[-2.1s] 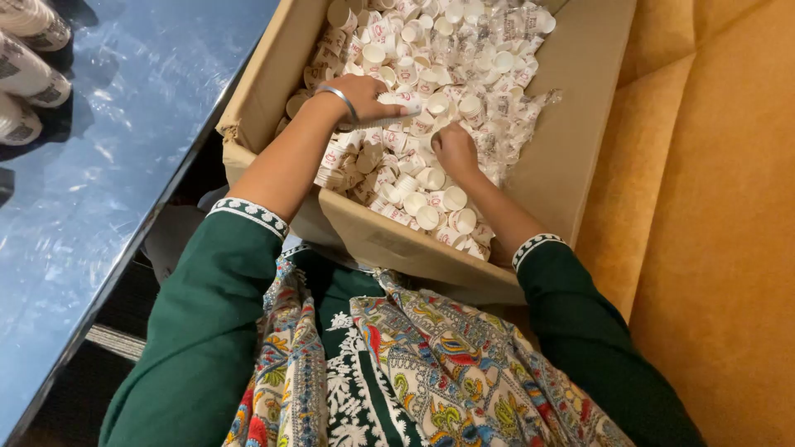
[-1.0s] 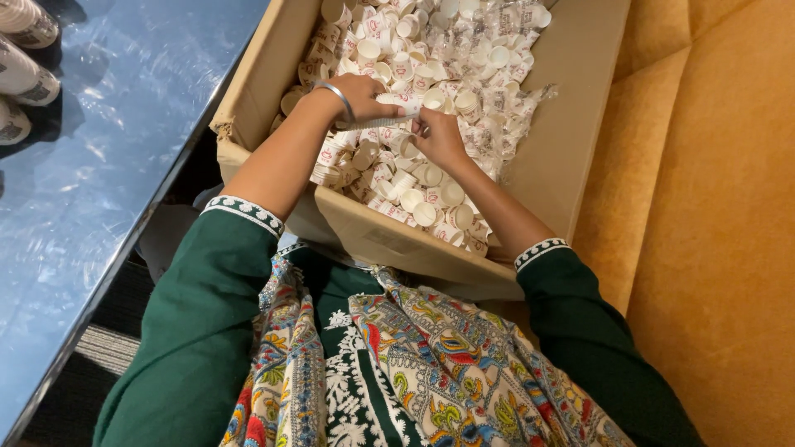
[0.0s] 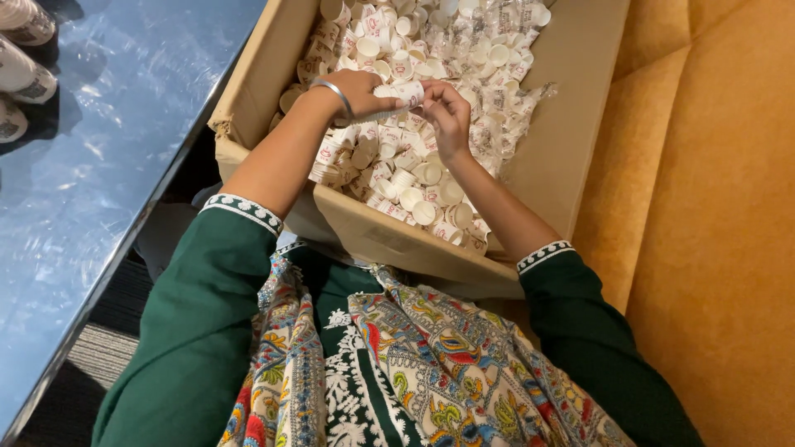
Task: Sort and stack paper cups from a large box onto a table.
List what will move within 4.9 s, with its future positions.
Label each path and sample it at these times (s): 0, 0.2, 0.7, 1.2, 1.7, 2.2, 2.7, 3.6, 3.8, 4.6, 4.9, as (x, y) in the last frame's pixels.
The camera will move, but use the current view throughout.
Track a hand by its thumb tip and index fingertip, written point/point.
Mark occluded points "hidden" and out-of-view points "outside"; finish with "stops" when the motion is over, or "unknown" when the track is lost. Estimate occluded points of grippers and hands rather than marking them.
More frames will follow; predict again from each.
tall stack of white paper cups: (379, 104) (376, 105) (378, 116) (380, 120) (386, 96) (387, 100) (386, 102) (384, 104) (385, 107) (396, 115) (391, 98)
white paper cup with red print: hidden hidden hidden hidden hidden hidden hidden (448, 86) (432, 92) hidden hidden
left hand: (402, 108)/(376, 95) (402, 105)/(379, 87) (399, 113)/(381, 96) (398, 117)/(383, 98) (399, 88)/(377, 80) (408, 89)/(380, 90) (408, 92)/(377, 92) (408, 91)/(379, 105) (408, 93)/(376, 112) (415, 100)/(393, 110) (407, 74)/(398, 86)
right hand: (427, 101)/(426, 102) (437, 103)/(437, 96) (396, 164)/(392, 148) (394, 139)/(404, 117) (423, 101)/(432, 78) (407, 151)/(404, 144) (406, 168)/(402, 163) (435, 88)/(459, 53) (436, 76)/(432, 61) (450, 77)/(428, 71) (467, 111)/(478, 104)

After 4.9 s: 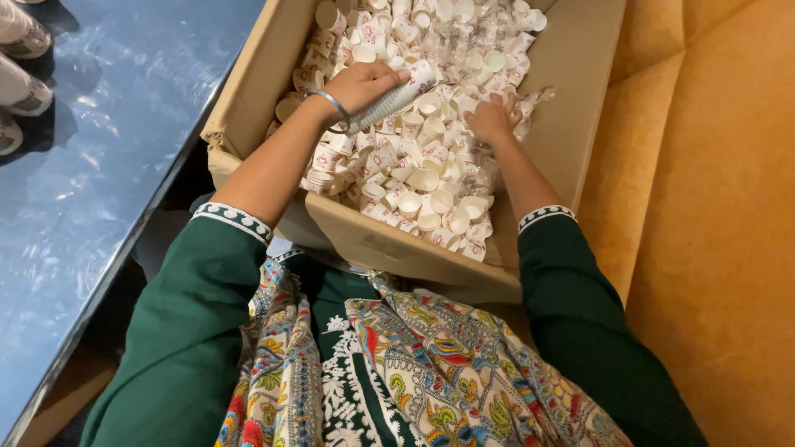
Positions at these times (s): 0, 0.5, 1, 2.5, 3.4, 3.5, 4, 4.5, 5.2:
tall stack of white paper cups: (389, 101) (404, 119) (417, 66) (448, 70) (452, 77) (454, 76) (410, 120) (413, 120) (405, 122)
clear printed plastic sleeve: hidden (474, 129) (460, 71) (407, 90) (412, 79) (410, 66) (361, 30) (376, 25) (380, 31)
left hand: (405, 77)/(395, 89) (420, 104)/(418, 102) (415, 34)/(419, 71) (418, 69)/(396, 24) (406, 60)/(413, 59) (395, 44)/(403, 44) (333, 2)/(346, 10) outside/(360, 23) (360, 3)/(353, 36)
right hand: (465, 113)/(477, 106) (453, 86)/(451, 66) (475, 53)/(505, 23) (434, 107)/(473, 45) (445, 116)/(476, 50) (447, 115)/(479, 50) (426, 159)/(425, 89) stops

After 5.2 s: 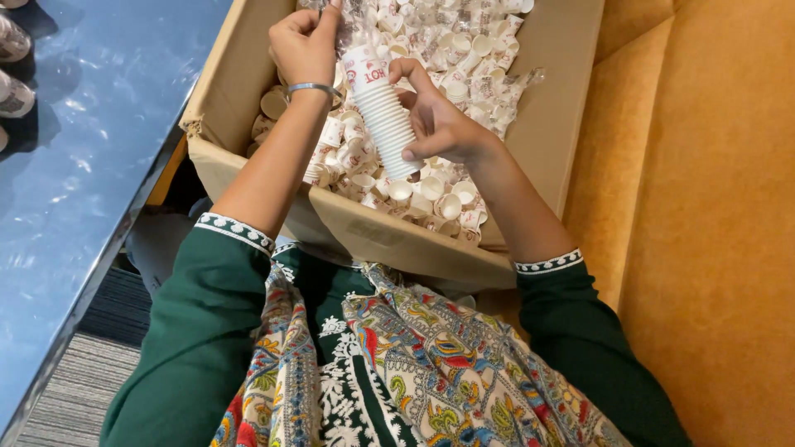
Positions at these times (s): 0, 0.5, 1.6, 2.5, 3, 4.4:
tall stack of white paper cups: (380, 114) (381, 116) (386, 101) (390, 50) (396, 52) (381, 53)
clear printed plastic sleeve: (355, 27) (356, 25) (371, 26) (380, 20) (393, 40) (384, 61)
left hand: (332, 0)/(329, 34) (334, 1)/(335, 40) (352, 2)/(346, 23) (400, 52)/(385, 25) (414, 81)/(408, 77) (389, 32)/(395, 45)
right hand: (405, 155)/(396, 78) (397, 152)/(391, 84) (402, 137)/(401, 63) (398, 94)/(433, 57) (403, 83)/(438, 43) (417, 93)/(419, 81)

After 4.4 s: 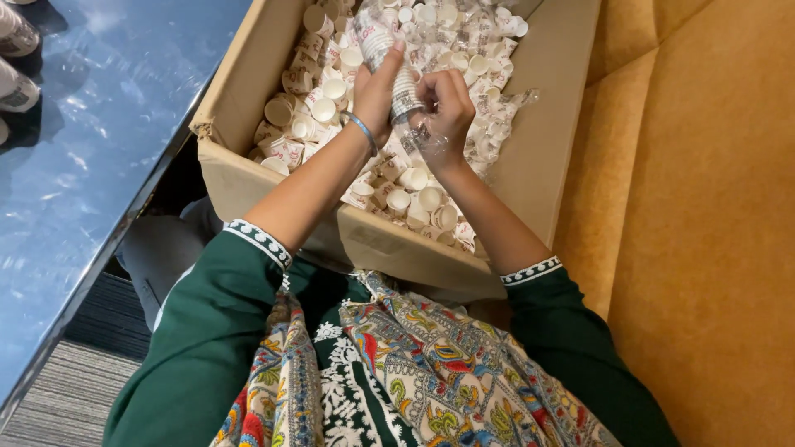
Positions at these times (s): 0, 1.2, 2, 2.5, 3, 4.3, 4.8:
tall stack of white paper cups: (389, 65) (436, 95) (443, 81) (443, 80) (445, 79) (144, 50) outside
clear printed plastic sleeve: (391, 72) (436, 95) (441, 81) (443, 80) (445, 79) (144, 50) outside
left hand: (397, 45)/(402, 57) (443, 126)/(437, 106) (400, 78)/(394, 70) (399, 81)/(409, 73) (417, 65)/(402, 91) (109, 16)/outside unknown
right hand: (423, 104)/(426, 92) (449, 67)/(465, 67) (460, 69)/(441, 70) (463, 68)/(445, 70) (456, 70)/(465, 64) (426, 100)/(471, 59) (425, 112)/(458, 71)

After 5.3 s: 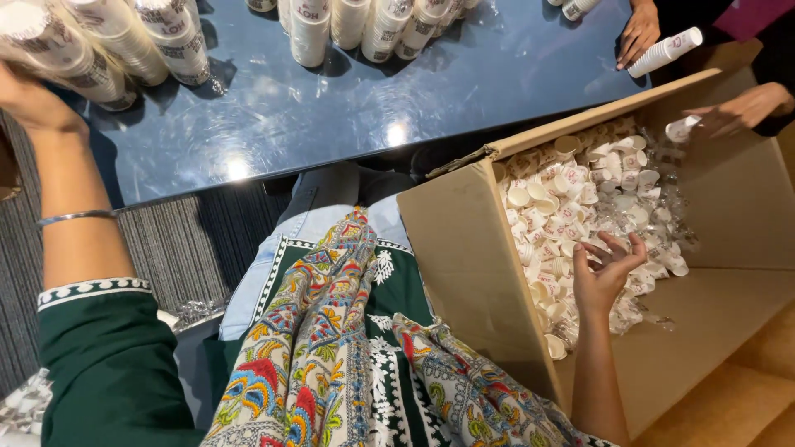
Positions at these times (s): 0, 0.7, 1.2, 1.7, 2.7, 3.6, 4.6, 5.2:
tall stack of white paper cups: (65, 60) (108, 77) hidden hidden hidden hidden hidden hidden
clear printed plastic sleeve: (65, 60) (108, 77) hidden hidden hidden hidden hidden hidden
right hand: (579, 246)/(630, 233) (582, 256)/(634, 243) (581, 278)/(618, 261) (588, 297)/(600, 288) (508, 312)/(513, 314) (459, 254)/(473, 238) (457, 267)/(469, 263) (435, 267)/(433, 255)

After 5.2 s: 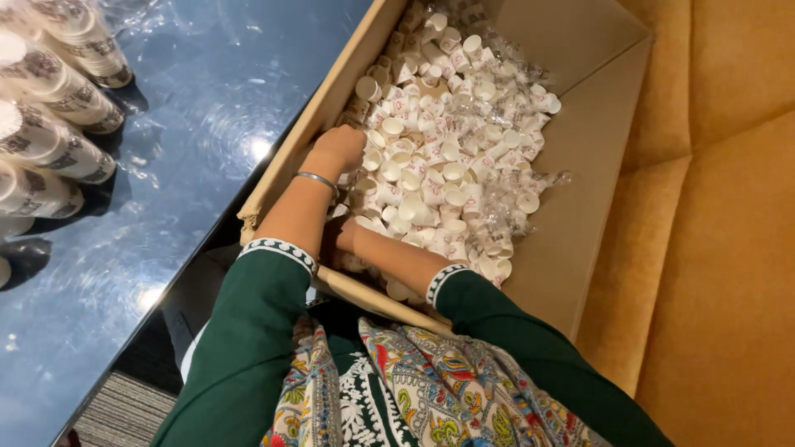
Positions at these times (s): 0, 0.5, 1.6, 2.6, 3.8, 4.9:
short stack of white paper cups: hidden hidden hidden (403, 165) (407, 147) (423, 131)
left hand: (356, 154)/(355, 151) (369, 167)/(373, 164) (377, 173)/(375, 165) (392, 185)/(395, 163) (408, 164)/(390, 136) (420, 130)/(415, 121)
right hand: (338, 262)/(331, 251) (376, 224)/(387, 217) (391, 222)/(392, 222) (412, 165)/(406, 169) (407, 203)/(413, 170) (444, 145)/(422, 137)

